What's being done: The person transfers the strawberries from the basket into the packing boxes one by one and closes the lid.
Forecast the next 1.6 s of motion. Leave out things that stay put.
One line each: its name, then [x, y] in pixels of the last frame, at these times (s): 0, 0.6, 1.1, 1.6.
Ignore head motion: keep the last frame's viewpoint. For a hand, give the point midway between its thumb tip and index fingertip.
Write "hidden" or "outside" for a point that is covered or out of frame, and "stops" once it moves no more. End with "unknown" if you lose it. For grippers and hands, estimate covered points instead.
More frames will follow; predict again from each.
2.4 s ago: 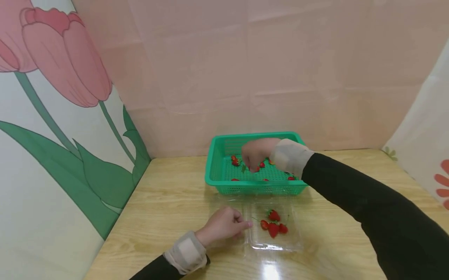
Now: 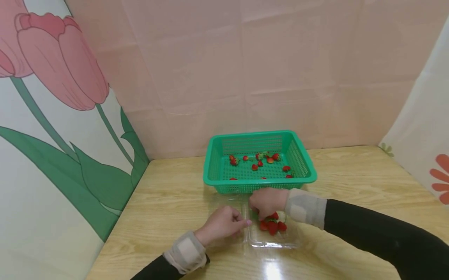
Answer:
right hand: [273, 217] [273, 213] [268, 186] unknown

